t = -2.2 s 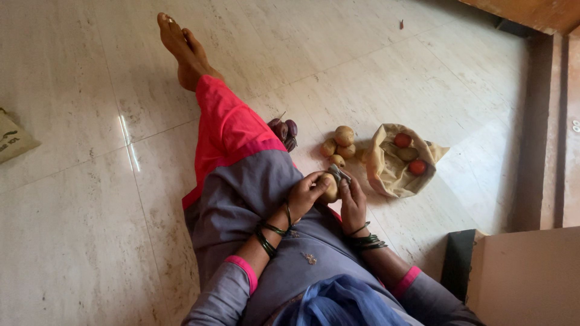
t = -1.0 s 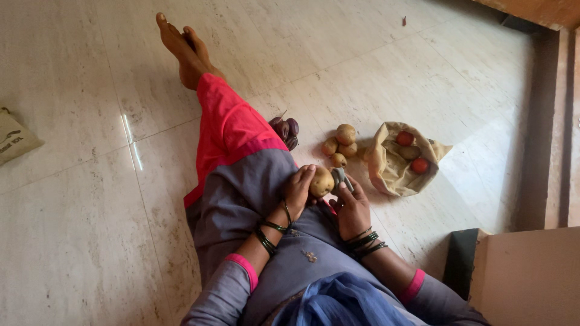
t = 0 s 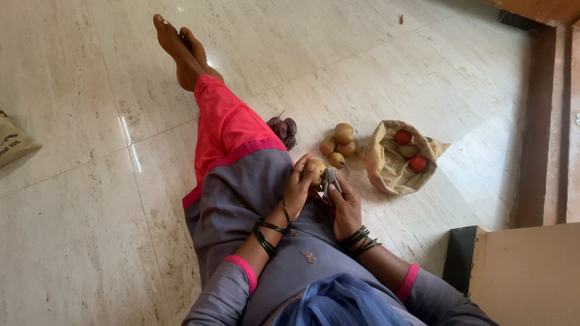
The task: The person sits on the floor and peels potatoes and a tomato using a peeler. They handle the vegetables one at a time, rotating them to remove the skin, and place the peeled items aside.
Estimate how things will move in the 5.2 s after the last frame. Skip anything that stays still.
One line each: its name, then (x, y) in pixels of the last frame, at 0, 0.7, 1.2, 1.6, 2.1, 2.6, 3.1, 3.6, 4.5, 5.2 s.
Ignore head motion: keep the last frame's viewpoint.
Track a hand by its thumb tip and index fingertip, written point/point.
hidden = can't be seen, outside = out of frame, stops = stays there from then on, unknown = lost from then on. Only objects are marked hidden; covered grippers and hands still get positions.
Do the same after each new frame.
light brown potato: (316, 171) (327, 179) (318, 173) (325, 179) (317, 174) (324, 178) (317, 172) (322, 178) (322, 177) (317, 170)
small grey cloth-like scraper: (330, 181) (341, 178) (332, 177) (340, 175) (327, 177) (338, 175) (326, 178) (330, 167) (328, 168) (330, 179)
left hand: (311, 165)/(312, 154) (332, 187)/(327, 166) (321, 173)/(321, 163) (329, 182)/(327, 169) (317, 168)/(324, 171) (325, 179)/(326, 170) (317, 173)/(318, 164) (323, 178)/(323, 168) (324, 177)/(324, 167) (317, 172)/(315, 161)
right hand: (331, 186)/(328, 173) (345, 185)/(341, 175) (330, 187)/(332, 172) (344, 181)/(336, 172) (329, 188)/(330, 172) (342, 178)/(332, 175) (330, 185)/(328, 173) (338, 175)/(332, 166) (334, 177)/(333, 166) (332, 187)/(333, 176)

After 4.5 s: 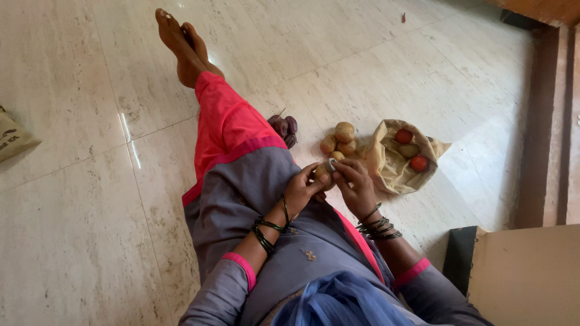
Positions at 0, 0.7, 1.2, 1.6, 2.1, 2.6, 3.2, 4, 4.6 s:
left hand: (325, 175)/(326, 166) (319, 171)/(316, 159) (332, 187)/(328, 168) (327, 180)/(322, 163) (323, 176)/(322, 163) (327, 182)/(325, 165) (320, 171)/(321, 166) (315, 166)/(318, 156) (326, 178)/(331, 170)

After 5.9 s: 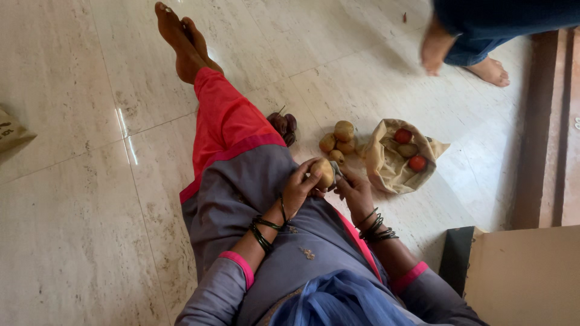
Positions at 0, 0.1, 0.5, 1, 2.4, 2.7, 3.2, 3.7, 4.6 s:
left hand: (318, 170)/(322, 160) (313, 166)/(316, 155) (318, 169)/(322, 165) (327, 177)/(328, 169) (326, 182)/(323, 163) (321, 174)/(312, 154) (318, 168)/(322, 167) (319, 171)/(320, 159) (324, 176)/(329, 170)
right hand: (337, 177)/(332, 174) (333, 183)/(330, 173) (333, 183)/(332, 171) (340, 173)/(336, 164) (345, 172)/(339, 163) (337, 179)/(336, 168) (333, 181)/(331, 171) (338, 182)/(333, 170) (337, 171)/(333, 163)

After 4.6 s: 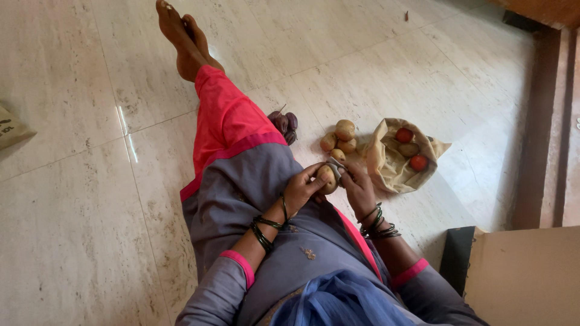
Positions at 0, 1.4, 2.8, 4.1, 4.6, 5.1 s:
left hand: (326, 175)/(331, 169) (332, 192)/(329, 161) (333, 199)/(333, 166) (328, 187)/(320, 161) (329, 190)/(321, 158) (330, 185)/(327, 166)
right hand: (339, 170)/(335, 162) (344, 175)/(339, 165) (346, 176)/(341, 164) (332, 184)/(331, 173) (344, 176)/(337, 168) (338, 181)/(337, 169)

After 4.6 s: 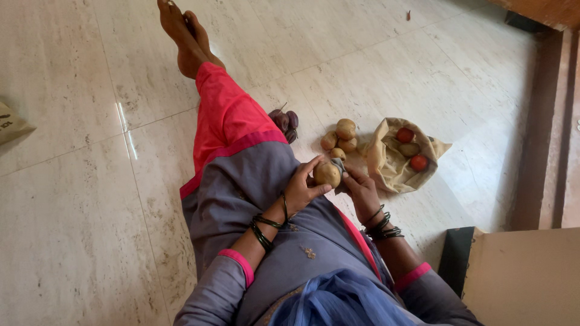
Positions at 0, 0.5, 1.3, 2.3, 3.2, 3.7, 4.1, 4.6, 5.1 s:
light brown potato: (327, 175) (323, 171) (321, 166) (319, 166) (329, 179) (320, 166) (326, 178) stops
left hand: (330, 188)/(322, 156) (331, 183)/(328, 165) (326, 180)/(320, 154) (325, 175)/(316, 156) (335, 195)/(331, 164) (331, 179)/(319, 151) (339, 191)/(331, 162) (335, 193)/(328, 162) (334, 187)/(328, 163)
right hand: (345, 175)/(338, 166) (339, 179)/(338, 168) (334, 183)/(334, 171) (338, 184)/(333, 171) (344, 170)/(340, 159) (340, 178)/(338, 166) stops

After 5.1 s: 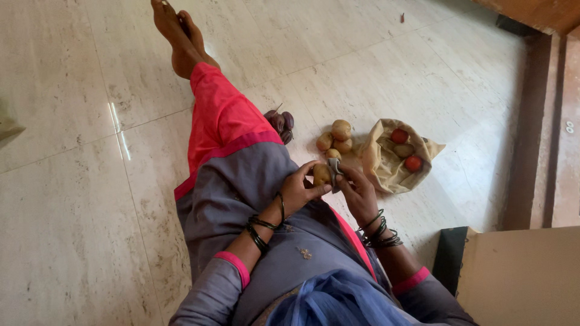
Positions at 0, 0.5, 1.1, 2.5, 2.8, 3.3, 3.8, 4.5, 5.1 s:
small grey cloth-like scraper: (333, 171) (320, 169) (329, 170) (330, 168) (317, 177) (327, 164) (335, 171) (323, 172) (332, 171)
left hand: (329, 188)/(322, 163) (327, 193)/(323, 163) (324, 182)/(310, 151) (324, 180)/(311, 157) (328, 188)/(317, 166) (330, 193)/(323, 164) (324, 181)/(313, 155) (327, 187)/(313, 161) (323, 186)/(313, 156)
right hand: (338, 178)/(336, 166) (328, 179)/(325, 169) (334, 177)/(330, 166) (330, 177)/(329, 163) (324, 185)/(321, 174) (333, 171)/(329, 162) (340, 173)/(331, 173) (327, 182)/(327, 171) (336, 173)/(329, 169)

